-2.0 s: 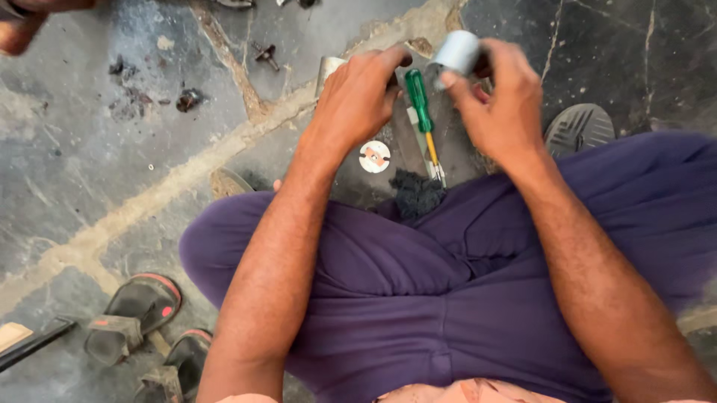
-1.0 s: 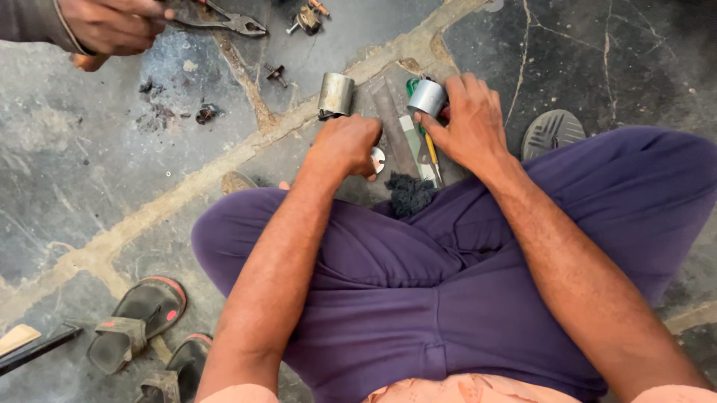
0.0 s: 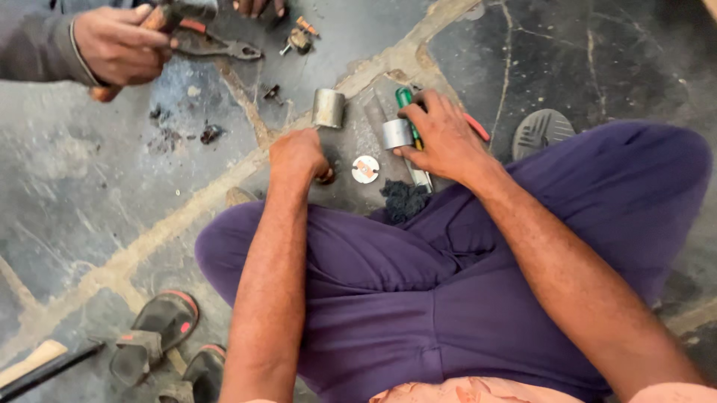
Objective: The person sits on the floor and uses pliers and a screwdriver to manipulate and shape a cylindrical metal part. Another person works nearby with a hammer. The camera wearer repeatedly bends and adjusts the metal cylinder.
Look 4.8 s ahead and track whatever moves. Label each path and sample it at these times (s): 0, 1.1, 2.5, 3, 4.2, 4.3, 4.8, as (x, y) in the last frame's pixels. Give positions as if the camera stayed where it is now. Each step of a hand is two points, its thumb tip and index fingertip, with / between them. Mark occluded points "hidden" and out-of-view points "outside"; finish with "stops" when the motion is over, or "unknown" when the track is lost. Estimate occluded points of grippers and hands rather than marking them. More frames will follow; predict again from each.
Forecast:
silver metal cylinder sleeve: (397, 133) (390, 127) (376, 106) (376, 105) (376, 108) (379, 105) (384, 115)
red-handled pliers: (454, 112) (454, 112) (403, 129) (426, 87) (408, 119) (411, 116) (430, 84)
small black ring: (325, 175) (278, 136) stops
left hand: (324, 175)/(312, 154) (381, 144)/(376, 96) (376, 129)/(366, 89) (388, 126)/(370, 88) (379, 125)/(368, 85) (382, 128)/(372, 80) (388, 135)/(380, 95)
right hand: (398, 153)/(403, 113) (411, 154)/(416, 92) (401, 141)/(406, 125) (425, 114)/(429, 90) (412, 132)/(432, 130) (412, 130)/(433, 129) (428, 94)/(432, 96)

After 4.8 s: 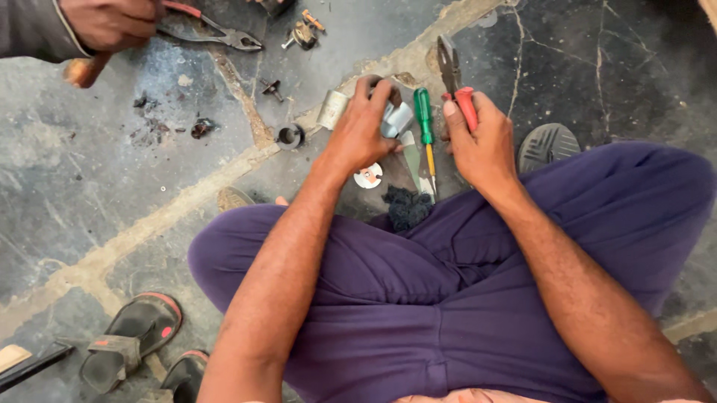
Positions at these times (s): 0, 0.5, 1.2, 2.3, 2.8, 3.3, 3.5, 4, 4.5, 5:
silver metal cylinder sleeve: (397, 119) (397, 109) (397, 109) (402, 113) (406, 119) (394, 107) (381, 89) stops
red-handled pliers: (457, 92) (452, 91) (427, 113) (434, 113) (474, 80) (473, 82) (450, 93) (432, 102) (433, 105) (430, 108)
left hand: (399, 139)/(394, 98) (398, 129)/(396, 99) (391, 122)/(360, 52) (390, 125)/(366, 54) (400, 147)/(400, 99) (386, 125)/(393, 85) (380, 104)/(373, 64) (360, 102)/(371, 58) (363, 105)/(387, 66) (398, 110)/(375, 64)
right hand: (449, 101)/(451, 103) (443, 105)/(446, 103) (423, 130)/(436, 120) (427, 130)/(443, 112) (448, 101)/(463, 90) (451, 108)/(453, 94) (439, 115)/(441, 99) (452, 127)/(449, 84) (454, 129)/(446, 89) (448, 132)/(444, 100)

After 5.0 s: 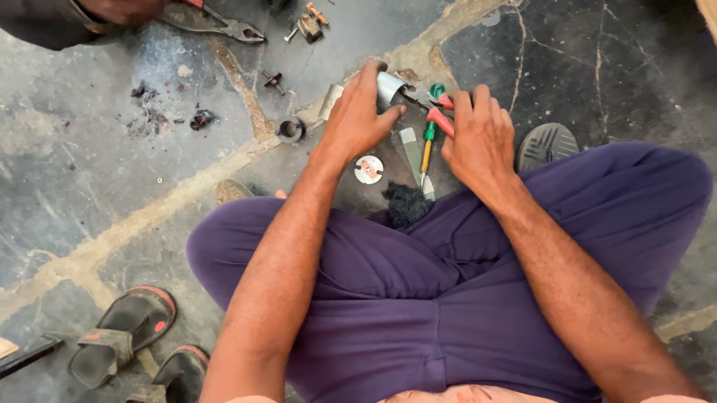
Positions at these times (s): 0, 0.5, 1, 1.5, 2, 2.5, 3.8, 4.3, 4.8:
silver metal cylinder sleeve: (389, 90) (390, 95) (389, 96) (389, 96) (386, 93) (365, 70) (298, 59) (288, 73) (291, 120)
red-handled pliers: (435, 109) (434, 112) (433, 114) (432, 113) (430, 111) (418, 105) (457, 74) (476, 99) (443, 111)
left hand: (403, 109)/(382, 63) (397, 117)/(379, 68) (396, 118)/(377, 71) (394, 117)/(377, 70) (386, 110)/(375, 60) (367, 75)/(356, 48) (310, 47)/(295, 36) (260, 55)/(267, 61) (263, 105)/(273, 110)
right hand: (452, 132)/(449, 100) (450, 130)/(448, 102) (448, 132)/(447, 104) (445, 129)/(447, 104) (446, 130)/(443, 103) (430, 118)/(431, 95) (459, 112)/(489, 78) (470, 191)/(486, 145) outside

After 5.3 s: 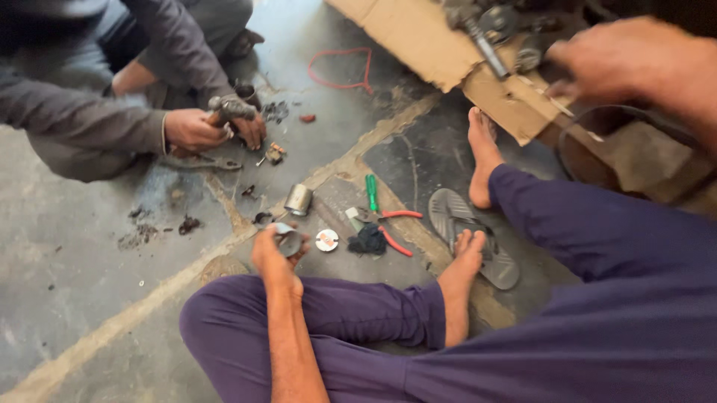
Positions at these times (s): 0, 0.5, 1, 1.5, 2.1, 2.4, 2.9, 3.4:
silver metal cylinder sleeve: (288, 241) (312, 226) (311, 219) (303, 219) (268, 203) (264, 220) (275, 259) (274, 249)
dark cylindrical solenoid: (529, 56) (529, 56) (484, 77) (468, 105) (403, 216) (390, 229) (358, 202) (320, 250)
left hand: (273, 228)/(280, 227) (324, 219)/(312, 219) (319, 209)/(307, 210) (316, 215)/(304, 213) (257, 198)/(260, 196) (261, 212)/(264, 210) (291, 263)/(267, 250) (288, 252)/(274, 236)
right hand: (465, 89)/(482, 79) (427, 136)/(447, 133) (431, 129)/(451, 127) (419, 144)/(410, 107) (425, 227)/(391, 179) (414, 233)/(382, 194) (364, 215)/(381, 188) (337, 269)/(349, 264)

